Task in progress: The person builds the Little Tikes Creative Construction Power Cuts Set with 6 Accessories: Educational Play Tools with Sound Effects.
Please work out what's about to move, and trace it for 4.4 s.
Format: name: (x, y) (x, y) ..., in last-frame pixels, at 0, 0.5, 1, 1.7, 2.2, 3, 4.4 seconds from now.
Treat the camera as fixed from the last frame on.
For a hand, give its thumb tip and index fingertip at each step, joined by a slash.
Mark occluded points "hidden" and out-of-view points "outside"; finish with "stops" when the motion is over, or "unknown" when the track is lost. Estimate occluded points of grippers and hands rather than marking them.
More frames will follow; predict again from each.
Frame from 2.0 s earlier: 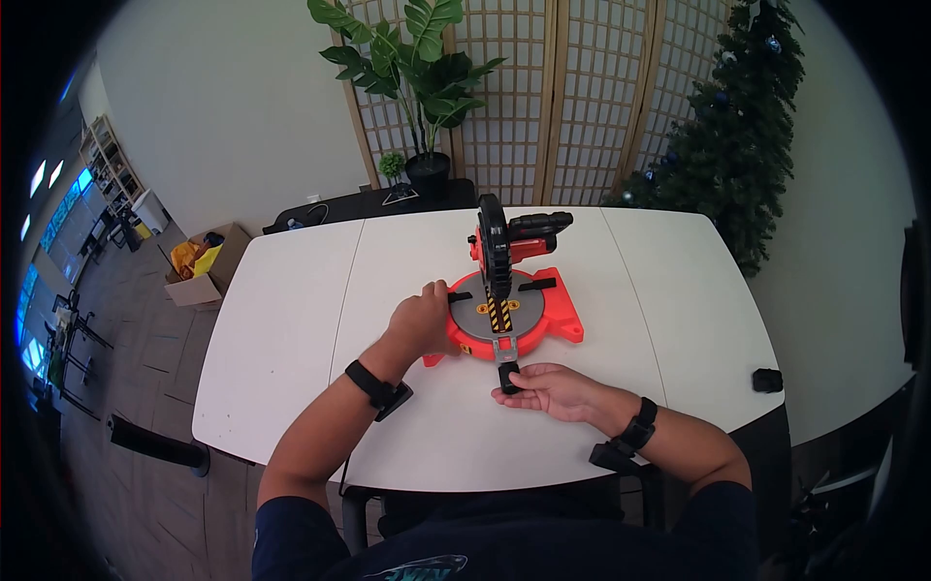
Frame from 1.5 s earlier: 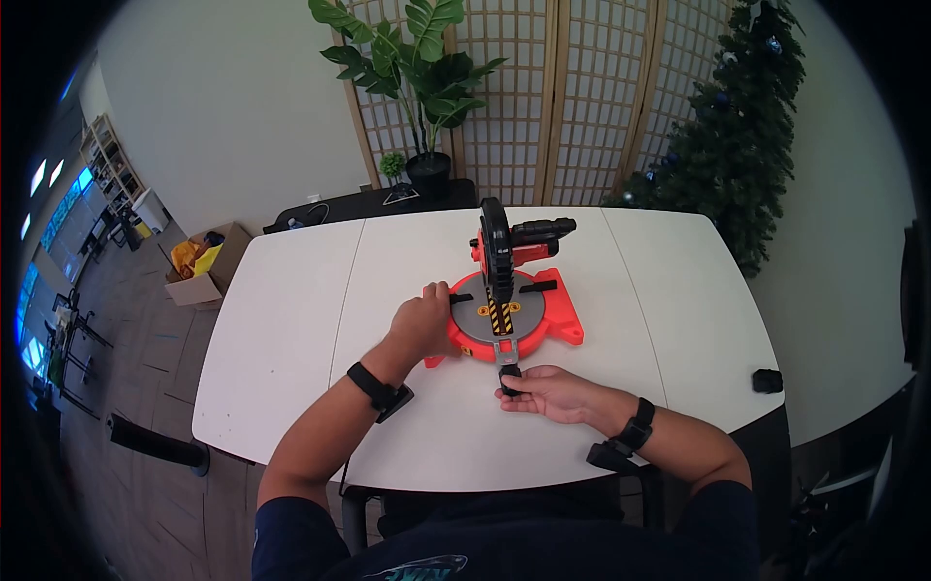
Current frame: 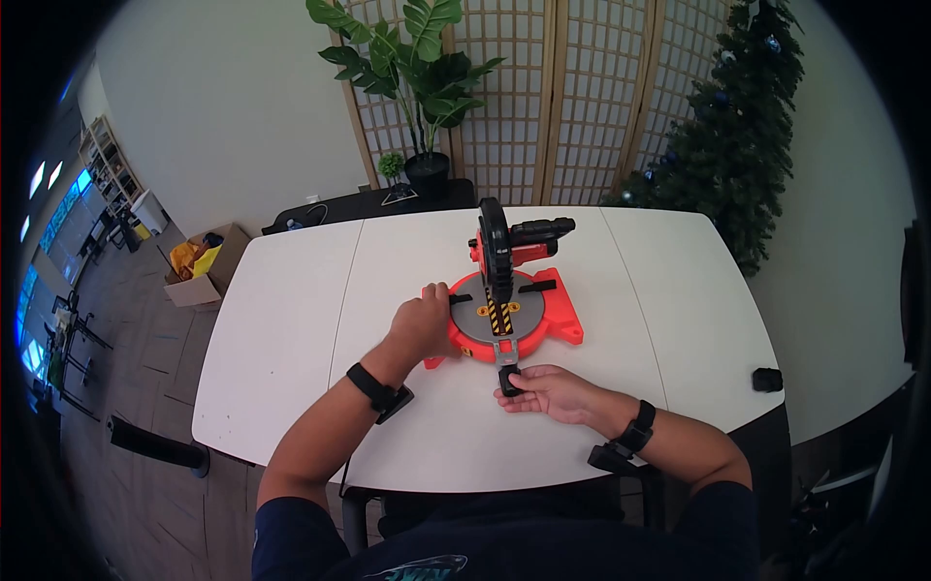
black saw knob: (511, 381) (511, 381) (512, 381) (513, 382) (513, 382) (511, 384) (501, 400)
right hand: (509, 370)/(503, 382) (512, 364)/(506, 381) (511, 370)/(505, 382) (513, 369)/(507, 382) (514, 370)/(507, 382) (545, 358)/(563, 343) (556, 351)/(552, 296)

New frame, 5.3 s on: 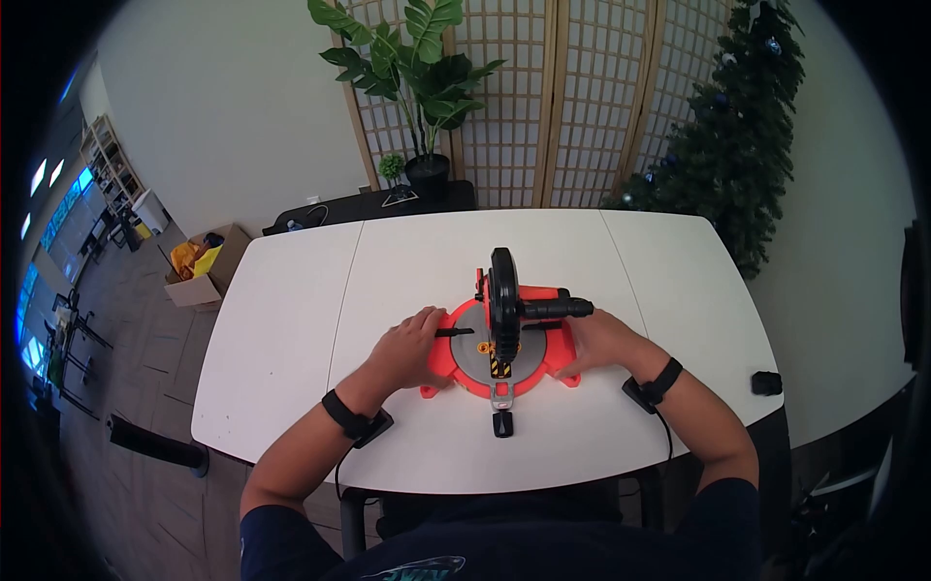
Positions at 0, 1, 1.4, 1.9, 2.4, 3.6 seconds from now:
black toy battery pack: (765, 383) (765, 383) (765, 383) (764, 384) (766, 383) (694, 264)
left hand: (446, 382)/(439, 309) (316, 371)/(306, 358) (287, 394)/(275, 390) (274, 408)/(263, 394) (259, 406)/(243, 390) (295, 334)/(283, 314)
right hand: (562, 375)/(546, 312) (675, 353)/(676, 346) (732, 363)/(734, 346) (771, 395)/(770, 362) (770, 400)/(775, 369) (707, 300)/(719, 249)

